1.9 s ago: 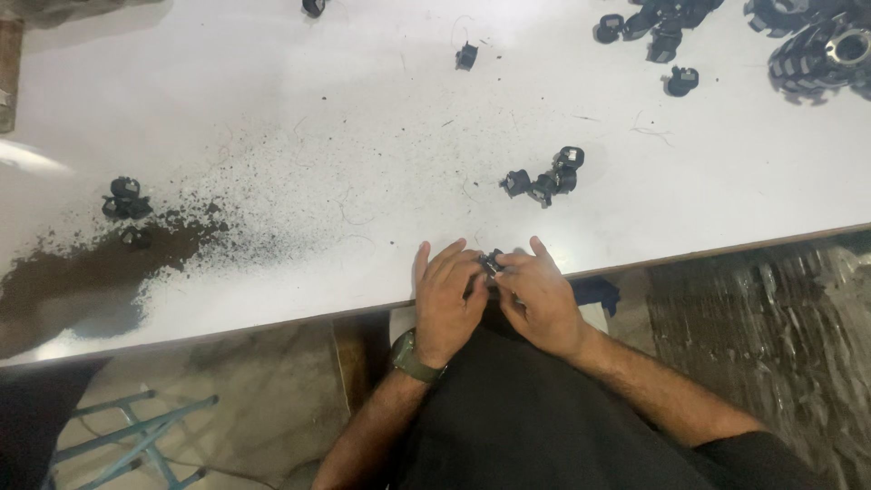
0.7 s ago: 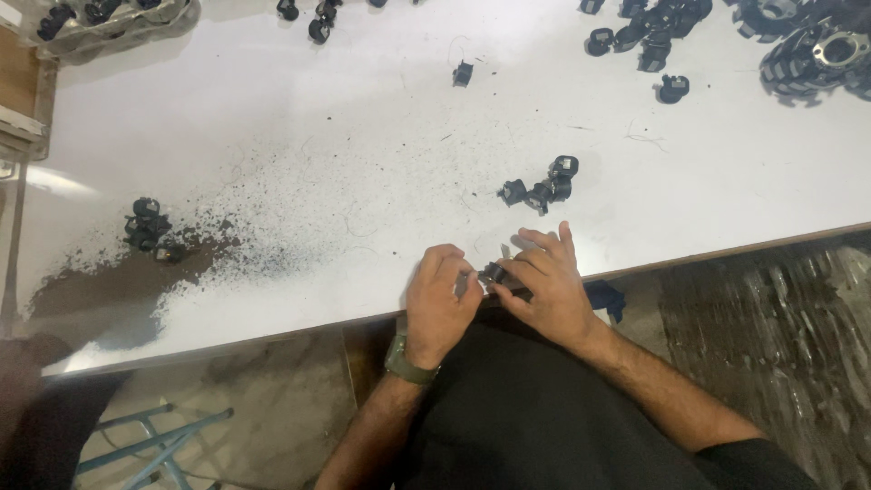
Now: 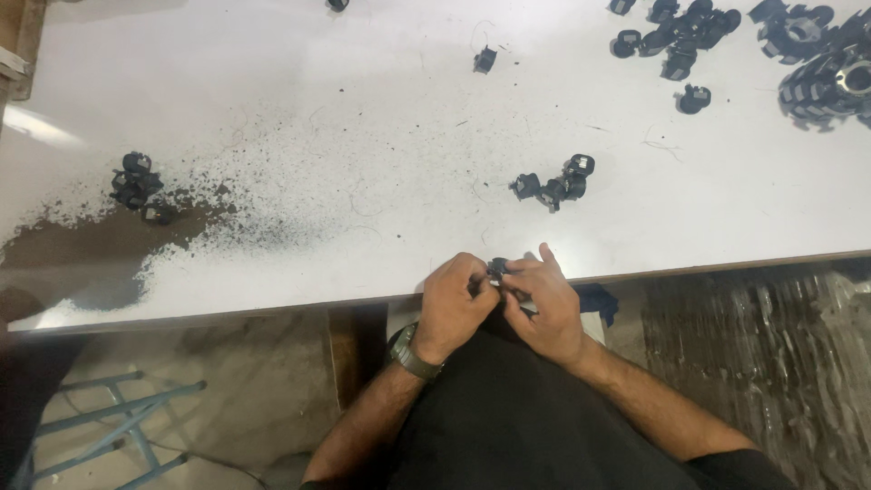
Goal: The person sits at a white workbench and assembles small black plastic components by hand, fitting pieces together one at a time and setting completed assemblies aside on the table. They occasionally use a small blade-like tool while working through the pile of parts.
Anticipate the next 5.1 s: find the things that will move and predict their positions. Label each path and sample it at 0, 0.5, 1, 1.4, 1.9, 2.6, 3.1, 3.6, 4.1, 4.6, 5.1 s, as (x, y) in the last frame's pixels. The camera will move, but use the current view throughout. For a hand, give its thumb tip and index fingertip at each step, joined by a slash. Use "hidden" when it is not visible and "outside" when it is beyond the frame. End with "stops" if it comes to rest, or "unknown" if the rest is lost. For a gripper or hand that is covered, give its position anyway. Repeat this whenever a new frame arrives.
small blade tool: (514, 291) (537, 243) (549, 143) (491, 221) (494, 235) (508, 217) (513, 246) (514, 295) (514, 298) (507, 300) (525, 267)
black plastic bobbin: (497, 269) (512, 228) (530, 140) (545, 65) stops
black plastic bobbin: (485, 60) (485, 60) (483, 62) (471, 230) (470, 249) (485, 247) (496, 262) stops
black plastic bobbin: (525, 185) (525, 185) (513, 122) (507, 64) stops
bunch of black plastic bobbins: (569, 182) (569, 182) (624, 136) (648, 99) stops
left hand: (487, 279)/(479, 278) (478, 258)/(476, 248) (504, 67)/(476, 42) (477, 247)/(459, 228) (469, 282)/(484, 248) (473, 264)/(478, 247) (481, 283)/(479, 272) (481, 279)/(480, 270) (488, 277)/(486, 271) (478, 277)/(479, 271) (463, 266)/(462, 257)
right hand: (507, 292)/(507, 279) (530, 252)/(534, 238) (558, 167)/(548, 150) (500, 259)/(489, 235) (484, 274)/(490, 249) (495, 269)/(501, 231) (495, 285)/(507, 259) (505, 290)/(506, 278) (503, 293)/(503, 284) (498, 293)/(500, 289) (514, 280)/(503, 267)

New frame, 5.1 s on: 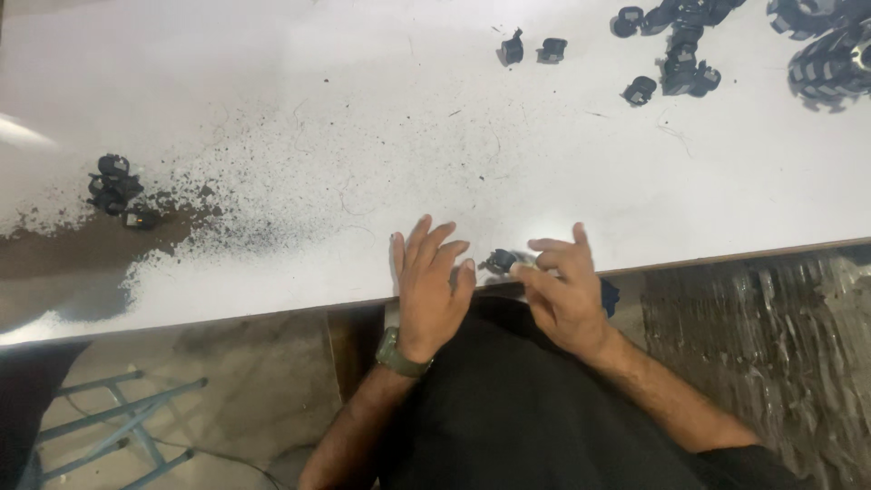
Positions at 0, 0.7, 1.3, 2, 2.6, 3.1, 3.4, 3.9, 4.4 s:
small blade tool: (533, 265) (511, 241) (516, 245) (524, 294) (532, 285) (415, 286) (464, 286) (580, 224) (541, 251)
black plastic bobbin: (499, 261) (497, 264) (500, 262) (505, 264) (516, 252) hidden hidden hidden hidden
black plastic bobbin: (140, 218) (140, 218) (140, 218) (140, 218) (140, 218) (140, 218) (213, 220) (332, 223) (451, 226)
black plastic bobbin: (113, 166) (113, 166) (113, 166) (113, 166) (113, 166) (113, 166) (195, 147) (464, 175) (464, 179)
left hand: (469, 265)/(468, 256) (487, 261)/(481, 253) (487, 275)/(486, 269) (493, 272)/(483, 271) (508, 267)/(496, 267) (186, 203)/(92, 174) (246, 159)/(222, 133) (490, 232)/(486, 167) (466, 236)/(447, 209)
right hand: (522, 279)/(511, 266) (498, 282)/(501, 253) (501, 281)/(508, 253) (513, 292)/(518, 275) (522, 274)/(520, 262) (419, 295)/(410, 286) (457, 296)/(461, 291) (582, 232)/(581, 228) (549, 258)/(544, 251)

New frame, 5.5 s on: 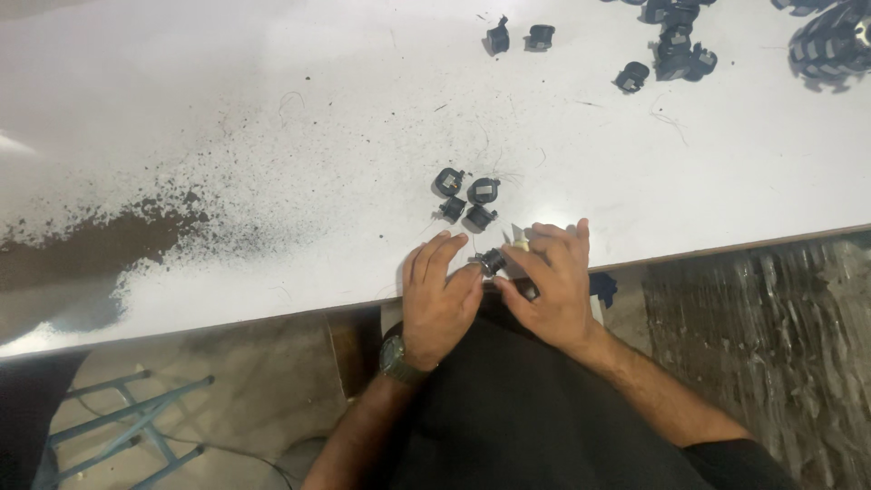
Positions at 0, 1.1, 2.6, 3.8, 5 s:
small blade tool: (520, 240) (518, 295) (512, 243) (517, 304) (525, 224)
black plastic bobbin: (490, 261) (492, 265) (492, 266) (497, 273) (575, 191)
black plastic bobbin: (478, 218) (478, 218) (478, 218) (478, 218) (501, 244)
left hand: (479, 274)/(476, 265) (482, 278)/(480, 271) (477, 278)/(475, 271) (489, 286)/(481, 282) (496, 264)/(508, 236)
right hand: (503, 284)/(509, 253) (506, 289)/(506, 282) (496, 281)/(505, 259) (508, 300)/(506, 290) (511, 263)/(521, 234)

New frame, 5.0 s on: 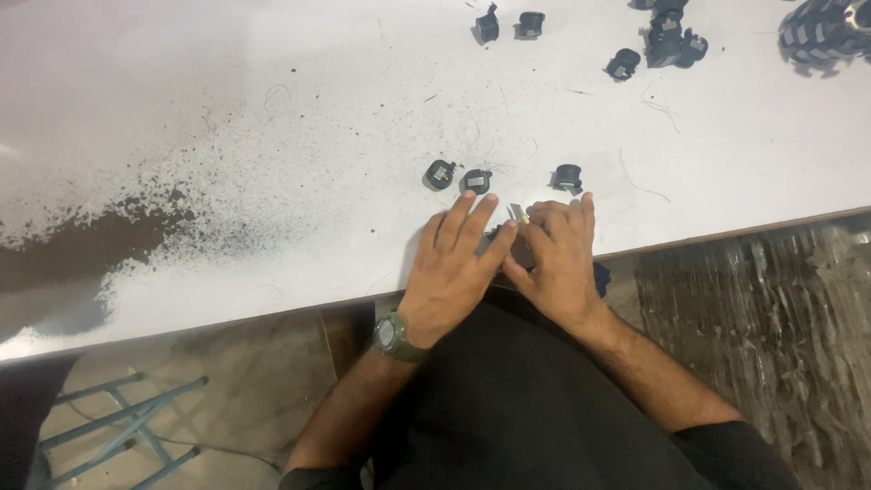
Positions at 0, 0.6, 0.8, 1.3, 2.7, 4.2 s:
small blade tool: (519, 215) (519, 225) (534, 246) (524, 290) (513, 294) (512, 239)
black plastic bobbin: (494, 235) (502, 246) (499, 246) (494, 250) (490, 256) (492, 262)
left hand: (490, 255)/(501, 227) (485, 266)/(484, 248) (492, 264)/(484, 250) (482, 265)/(483, 255) (482, 270)/(480, 267) (479, 267)/(476, 259)
right hand: (505, 255)/(514, 225) (501, 263)/(513, 235) (521, 269)/(521, 253) (512, 282)/(514, 275) (504, 285)/(504, 282) (499, 281)/(504, 254)

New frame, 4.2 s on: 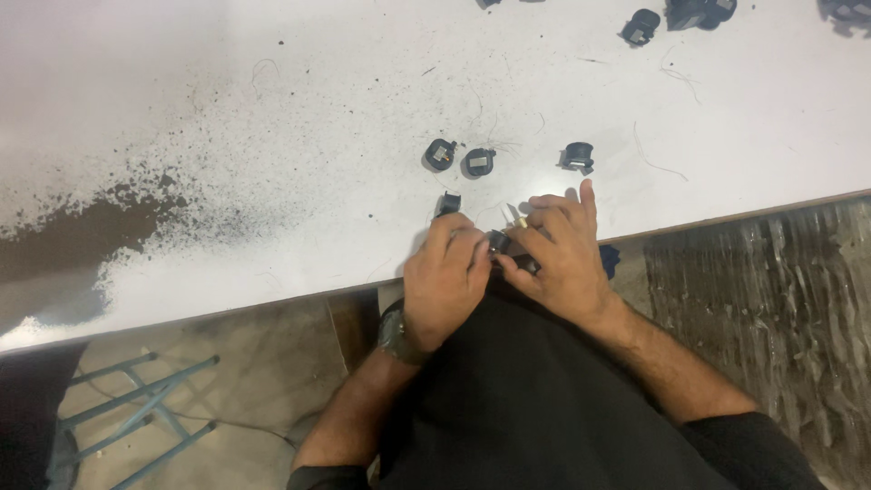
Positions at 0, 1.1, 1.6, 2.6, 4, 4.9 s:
small blade tool: (517, 218) (525, 277) (571, 209) (492, 194) (511, 264) (509, 274)
black plastic bobbin: (497, 244) (500, 245) (570, 157) stops
black plastic bobbin: (448, 206) (448, 206) (449, 204) (485, 230) (480, 235) (476, 236)
left hand: (483, 248)/(479, 241) (491, 260)/(480, 254) (461, 219)/(439, 184) (477, 244)/(491, 203) (471, 256)/(467, 243) (467, 251)/(465, 245)
right hand: (504, 262)/(510, 234) (516, 275)/(516, 263) (572, 222)/(567, 218) (488, 248)/(492, 212) (496, 259)/(498, 246) (493, 265)/(495, 260)

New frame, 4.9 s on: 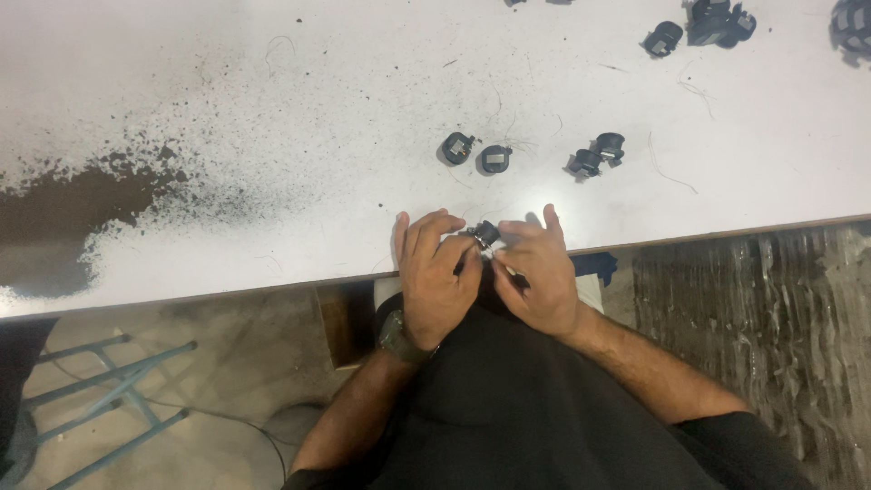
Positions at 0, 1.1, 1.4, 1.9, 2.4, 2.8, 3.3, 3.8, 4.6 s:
small blade tool: (513, 275) (500, 208) (499, 210) (501, 215) (505, 215) (519, 271) (558, 216) (543, 194) (525, 213)
black plastic bobbin: (483, 234) (484, 232) (486, 237) (485, 239) (487, 240) (497, 239) (535, 192) (563, 144) (563, 144)
black plastic bobbin: (494, 158) (494, 158) (494, 158) (494, 158) (494, 158) (494, 158) (494, 158) (470, 226) (501, 236)
left hand: (472, 249)/(471, 243) (406, 215)/(407, 209) (473, 229)/(464, 219) (461, 249)/(462, 240) (466, 243)/(463, 237) (482, 250)/(472, 246) (492, 218)/(479, 190) (462, 232)/(465, 214) (483, 249)/(483, 240)
right hand: (497, 265)/(501, 259) (486, 248)/(493, 219) (488, 252)/(493, 225) (485, 254)/(495, 230) (493, 256)/(499, 227) (505, 266)/(509, 251) (553, 215)/(555, 201) (527, 242)/(526, 207) (503, 251)/(521, 230)

